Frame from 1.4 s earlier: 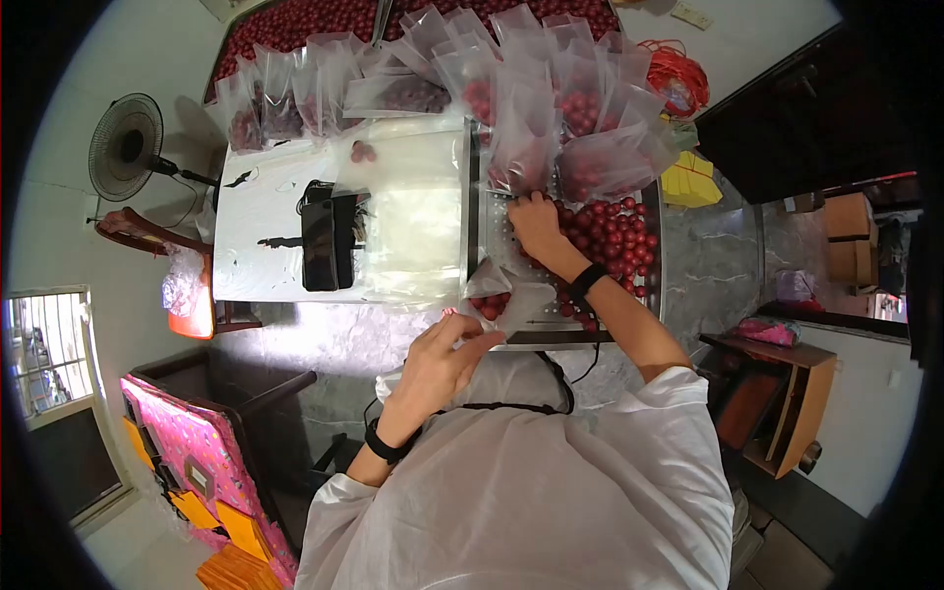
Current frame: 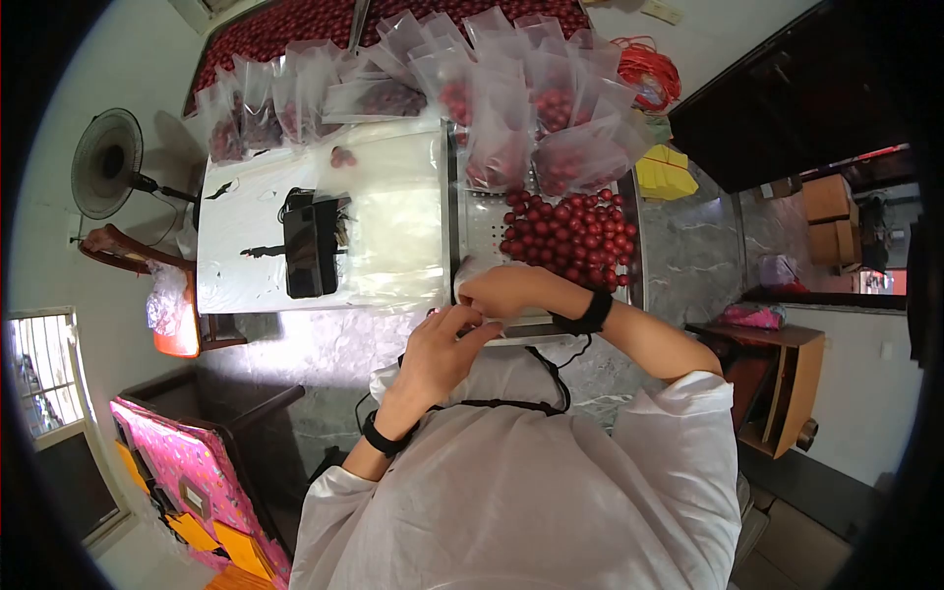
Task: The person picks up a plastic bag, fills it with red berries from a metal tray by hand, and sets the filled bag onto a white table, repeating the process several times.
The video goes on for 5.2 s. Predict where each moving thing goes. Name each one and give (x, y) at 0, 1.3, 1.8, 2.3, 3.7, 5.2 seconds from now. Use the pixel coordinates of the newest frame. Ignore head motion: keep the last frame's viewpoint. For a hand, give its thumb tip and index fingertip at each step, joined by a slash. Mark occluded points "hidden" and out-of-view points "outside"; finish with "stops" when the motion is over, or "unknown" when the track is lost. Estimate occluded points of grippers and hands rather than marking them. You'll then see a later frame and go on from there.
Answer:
clear plastic bag with red berries: (472, 286) (482, 291) (503, 291) (512, 302) (475, 282) (498, 291)
left hand: (478, 344)/(500, 329) (464, 341)/(489, 328) (496, 329)/(498, 318) (509, 335)/(510, 325) (491, 341)/(500, 330) (496, 336)/(501, 328)
right hand: (474, 317)/(471, 310) (544, 216)/(537, 199) (542, 215)/(538, 202) (565, 259)/(553, 244) (491, 313)/(491, 311) (550, 238)/(566, 220)

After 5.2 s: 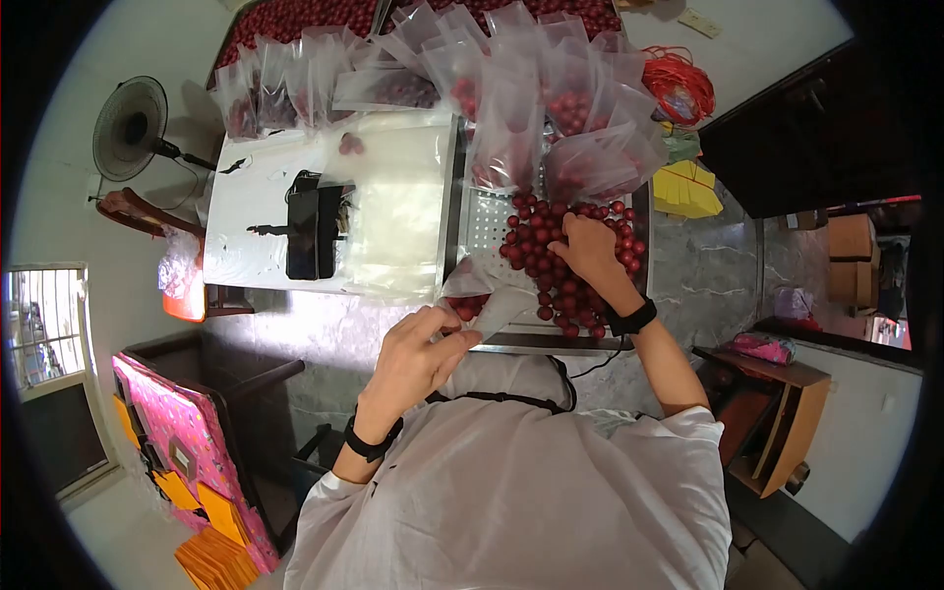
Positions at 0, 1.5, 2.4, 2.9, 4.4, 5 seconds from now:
handful of red berries: hidden hidden hidden hidden (532, 233) (505, 320)
left hand: (468, 346)/(474, 340) (472, 351)/(484, 344) (464, 351)/(478, 340) (467, 350)/(483, 341) (472, 346)/(480, 336) (481, 350)/(493, 340)
right hand: (552, 248)/(570, 231) (478, 317)/(469, 309) (507, 318)/(490, 313) (575, 260)/(569, 254) (534, 246)/(525, 230) (511, 336)/(494, 313)

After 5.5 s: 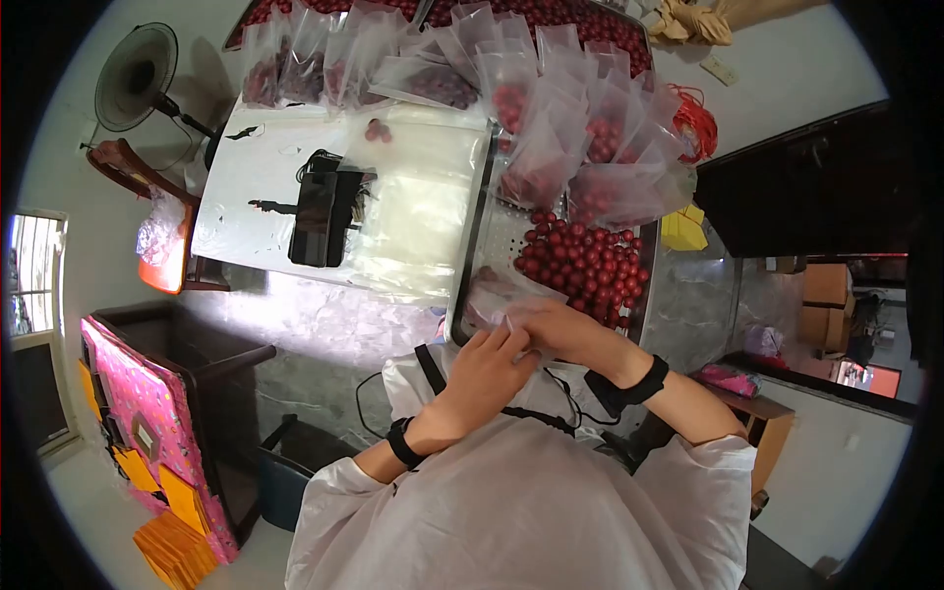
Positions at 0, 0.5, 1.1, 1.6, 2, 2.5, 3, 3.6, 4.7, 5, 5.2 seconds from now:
left hand: (519, 369)/(535, 355) (519, 365)/(533, 353) (492, 355)/(509, 346) (491, 362)/(503, 356) (498, 365)/(497, 351) (498, 372)/(491, 355) (503, 369)/(500, 352) (503, 368)/(498, 355) (503, 366)/(509, 353) stops
right hand: (508, 328)/(494, 322) (504, 309)/(482, 292) (535, 330)/(530, 307) (516, 283)/(515, 271) (504, 299)/(504, 288) (560, 304)/(558, 289) (565, 269)/(574, 265) (548, 267)/(569, 264) (526, 342)/(512, 313) (497, 329)/(496, 324) (489, 323)/(489, 318)

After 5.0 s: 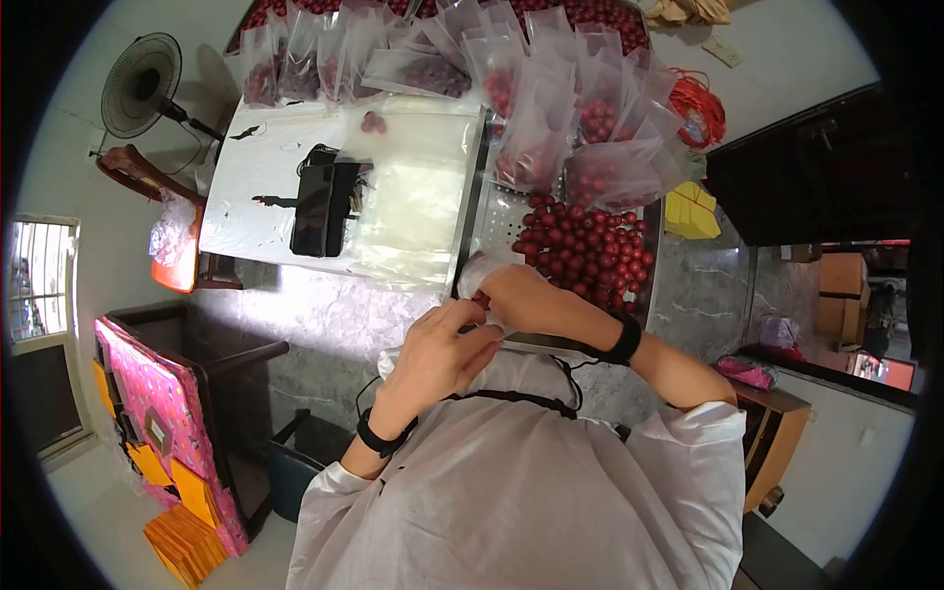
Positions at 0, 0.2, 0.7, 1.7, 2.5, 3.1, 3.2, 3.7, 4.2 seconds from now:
clear plastic bag with red berries: (475, 282) (474, 282) (482, 286) (480, 294) (485, 290) (487, 290) (488, 291) (492, 292) (480, 280)
handful of red berries: hidden hidden hidden hidden hidden hidden hidden (559, 280) (483, 301)
left hand: (491, 347)/(495, 336) (488, 346)/(491, 336) (485, 346)/(490, 334) (484, 347)/(489, 332) (468, 344)/(474, 337) (467, 349)/(479, 336) (467, 348)/(479, 336) (473, 351)/(489, 335) (482, 347)/(497, 334)
right hand: (489, 311)/(488, 307) (482, 306)/(482, 302) (520, 305)/(500, 295) (515, 311)/(499, 291) (506, 262)/(508, 252) (539, 295)/(534, 281) (541, 295)/(535, 282) (556, 291)/(554, 271) (501, 324)/(489, 308)

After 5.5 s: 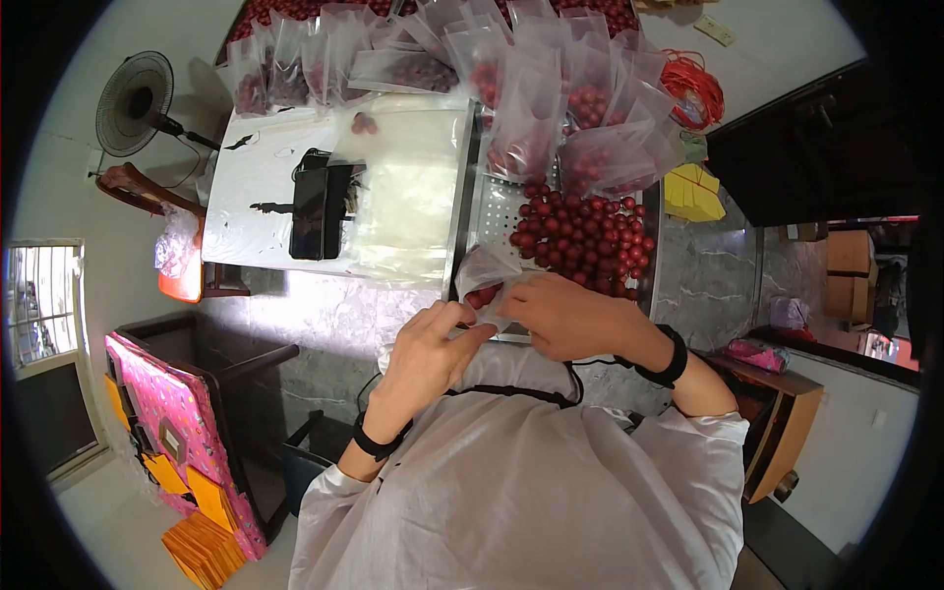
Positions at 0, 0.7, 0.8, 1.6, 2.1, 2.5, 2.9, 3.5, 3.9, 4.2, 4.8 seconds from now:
handful of red berries: hidden hidden hidden (583, 248) (564, 277) (480, 298) hidden hidden hidden hidden hidden
right hand: (534, 331)/(507, 320) (498, 325)/(491, 315) (530, 303)/(524, 288) (574, 266)/(577, 244) (561, 298)/(552, 267) (494, 310)/(474, 288) (470, 315)/(460, 304) (482, 315)/(472, 308) (552, 251)/(543, 243) (552, 235)/(547, 225) (527, 254)/(528, 232)

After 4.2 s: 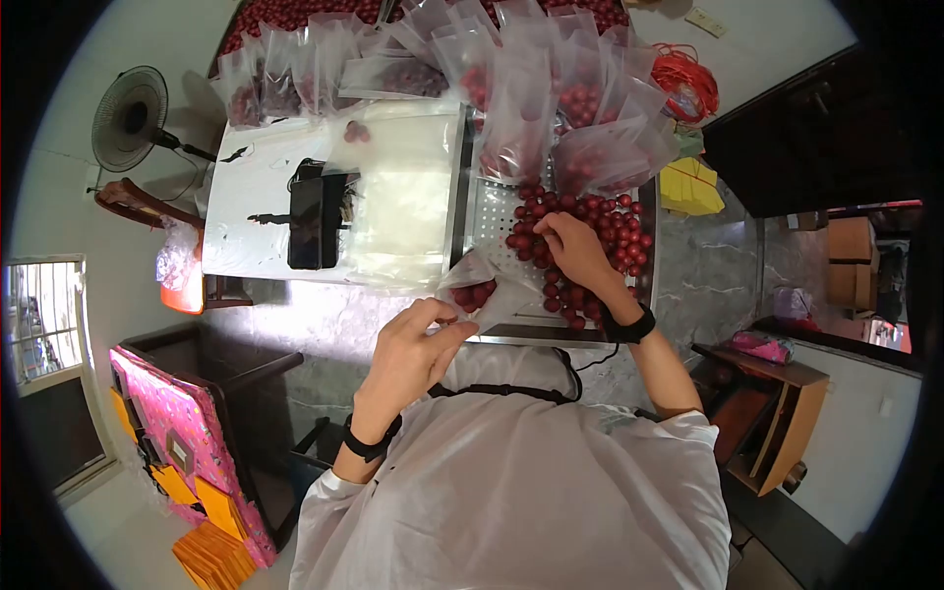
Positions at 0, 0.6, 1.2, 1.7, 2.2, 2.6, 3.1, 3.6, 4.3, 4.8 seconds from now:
handful of red berries: hidden (520, 239) (530, 236) (513, 307) hidden hidden hidden hidden hidden hidden
handful of red berries: hidden hidden hidden hidden hidden hidden hidden hidden (544, 230) (522, 306)
left hand: (458, 340)/(471, 330) (458, 340)/(474, 329) (464, 340)/(477, 329) (475, 340)/(494, 326) (492, 343)/(507, 333) (481, 340)/(495, 332) (468, 338)/(482, 326) stops
right hand: (547, 237)/(542, 226) (524, 256)/(523, 234) (531, 251)/(527, 229) (520, 320)/(502, 290) (484, 307)/(480, 311) (477, 310)/(477, 314) (556, 264)/(537, 255) (537, 260)/(534, 242) (538, 251)/(535, 242) (527, 321)/(514, 298)

